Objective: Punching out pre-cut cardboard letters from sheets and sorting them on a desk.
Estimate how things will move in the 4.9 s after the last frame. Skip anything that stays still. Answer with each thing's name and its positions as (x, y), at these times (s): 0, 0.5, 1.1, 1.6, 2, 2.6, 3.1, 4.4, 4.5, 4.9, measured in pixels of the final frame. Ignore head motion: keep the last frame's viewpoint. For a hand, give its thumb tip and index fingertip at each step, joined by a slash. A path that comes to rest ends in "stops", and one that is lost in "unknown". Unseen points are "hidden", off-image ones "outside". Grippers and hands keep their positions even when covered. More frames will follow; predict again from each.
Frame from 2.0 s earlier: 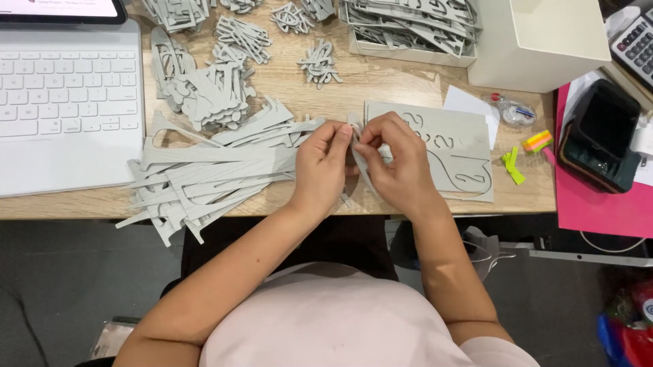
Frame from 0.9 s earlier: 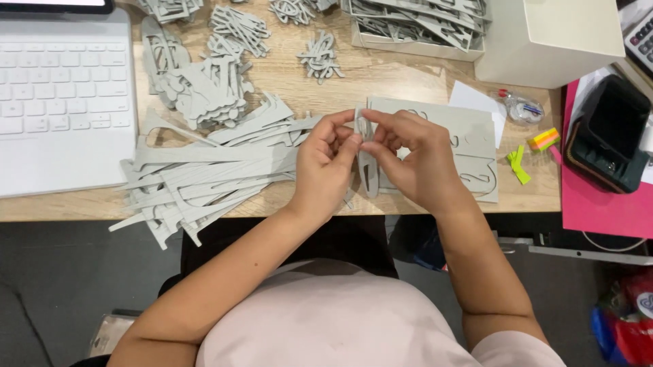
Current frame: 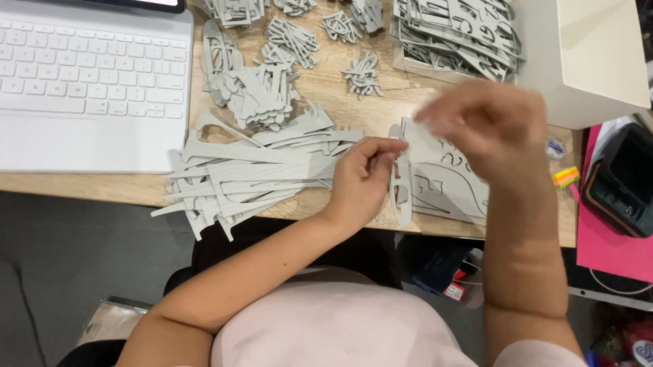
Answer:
left hand: (390, 154)/(406, 147) (397, 173)/(401, 131) (393, 192)/(398, 188) (381, 233)/(370, 236) (325, 104)/(331, 108) (323, 34)/(356, 31) (390, 162)/(397, 155) (356, 74)/(385, 56) (348, 80)/(374, 69) (327, 33)/(339, 31)
right hand: (428, 125)/(429, 122) (338, 23)/(336, 23) (479, 57)/(482, 61) (468, 120)/(477, 91) (489, 173)/(493, 171) (489, 179)/(490, 178) (523, 194)/(525, 190) (496, 192)/(504, 185) stops

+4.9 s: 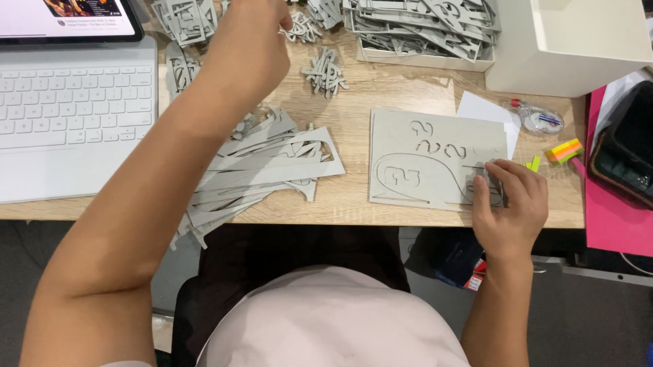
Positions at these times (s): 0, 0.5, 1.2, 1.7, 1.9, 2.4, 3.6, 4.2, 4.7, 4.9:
grey pre-cut cardboard sheet with S shapes: (437, 160) (437, 160) (437, 160) (437, 160) (434, 168) (470, 128) (435, 153) (419, 175) (421, 178) (428, 166)
left hand: (274, 36)/(287, 33) (269, 95)/(250, 64) (237, 130)/(219, 97) (342, 204)/(334, 178) (365, 214)/(360, 194) (380, 199)/(372, 142) (379, 158)/(383, 149) (357, 141)/(368, 159) (362, 144)/(376, 143) (368, 150)/(375, 140)
right hand: (479, 174)/(487, 166) (477, 176)/(485, 169) (481, 176)/(483, 170) (419, 214)/(428, 196) (440, 212)/(432, 203) (566, 131)/(545, 119) (383, 151)/(393, 138) (430, 138)/(445, 132) unknown

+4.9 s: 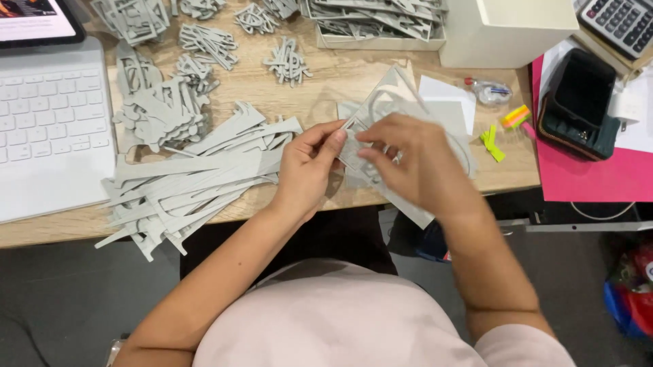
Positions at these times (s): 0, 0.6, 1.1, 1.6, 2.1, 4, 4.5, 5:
grey pre-cut cardboard sheet with S shapes: (400, 143) (402, 143) (398, 142) (393, 156) (397, 157) (390, 153) (396, 144) (393, 165)
left hand: (341, 133)/(347, 123) (352, 151)/(348, 125) (347, 150)/(343, 118) (341, 142)/(346, 131) (352, 156)/(346, 132) (340, 148)/(333, 114) (341, 144)/(342, 124) (325, 137)/(338, 131)
right hand: (365, 147)/(357, 138) (369, 139)/(369, 137) (355, 151)/(352, 146) (410, 69)/(403, 71) (369, 98)/(366, 100) unknown

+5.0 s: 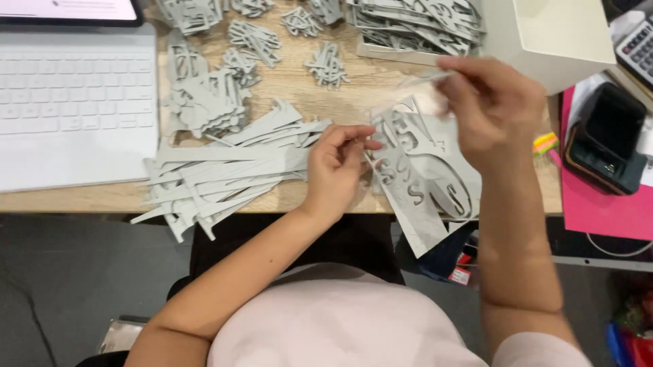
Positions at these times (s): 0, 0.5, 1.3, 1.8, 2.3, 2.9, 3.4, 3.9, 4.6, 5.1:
grey pre-cut cardboard sheet with S shapes: (420, 175) (395, 187) (402, 145) (418, 129) (426, 178) (389, 174) (386, 173) (383, 179) (385, 174) (389, 177)
left hand: (359, 140)/(373, 137) (362, 157)/(365, 118) (360, 155)/(347, 113) (363, 158)/(344, 131) (354, 150)/(331, 115) (417, 134)/(403, 124) (411, 120)/(408, 125) (434, 128)/(421, 133) (416, 125)/(418, 124) (424, 132)/(425, 132)
right hand: (450, 72)/(438, 60) outside/(245, 5) (450, 185)/(461, 152) (459, 187)/(500, 145) (502, 157)/(531, 120) (442, 115)/(440, 105) (436, 127)/(430, 127) (441, 127)/(437, 130) (426, 134)/(433, 121) (429, 131)/(440, 113)

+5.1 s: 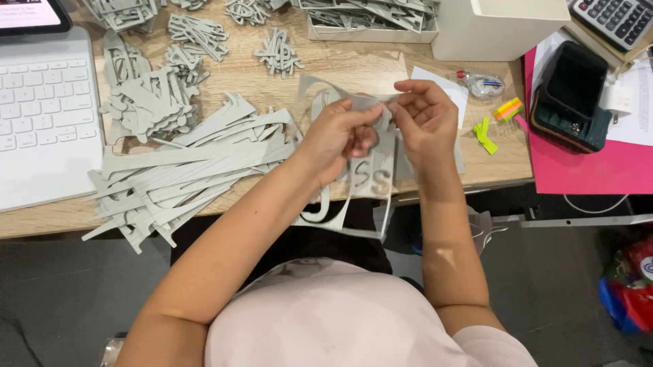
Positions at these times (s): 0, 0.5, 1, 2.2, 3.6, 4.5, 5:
left hand: (379, 109)/(381, 109) (361, 102)/(379, 81) (375, 94)/(362, 120) (375, 92)/(371, 109) (358, 89)/(352, 113) (372, 119)/(369, 115) (364, 108)/(373, 109)
right hand: (387, 108)/(395, 87) (379, 112)/(385, 113) (376, 113)/(383, 104) (378, 127)/(379, 122) (366, 116)/(390, 92) (396, 114)/(398, 114) (368, 127)/(395, 108)

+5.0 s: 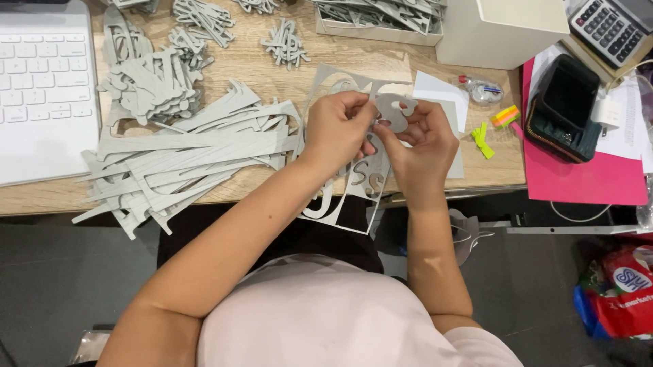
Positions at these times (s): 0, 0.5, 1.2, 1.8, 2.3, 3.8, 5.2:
grey pre-cut cardboard sheet with S shapes: (355, 158) (351, 155) (355, 153) (372, 139) (359, 141) (353, 139) (352, 136)
large grey cardboard letter S: (394, 111) (415, 97) (167, 86) stops
left hand: (371, 106)/(380, 107) (369, 96)/(376, 98) (372, 94)/(378, 88) (386, 144)/(375, 87) (391, 155)/(385, 147) (387, 145)/(363, 171) (388, 151)/(390, 147)
right hand: (373, 125)/(401, 108) (396, 115)/(418, 89) unknown

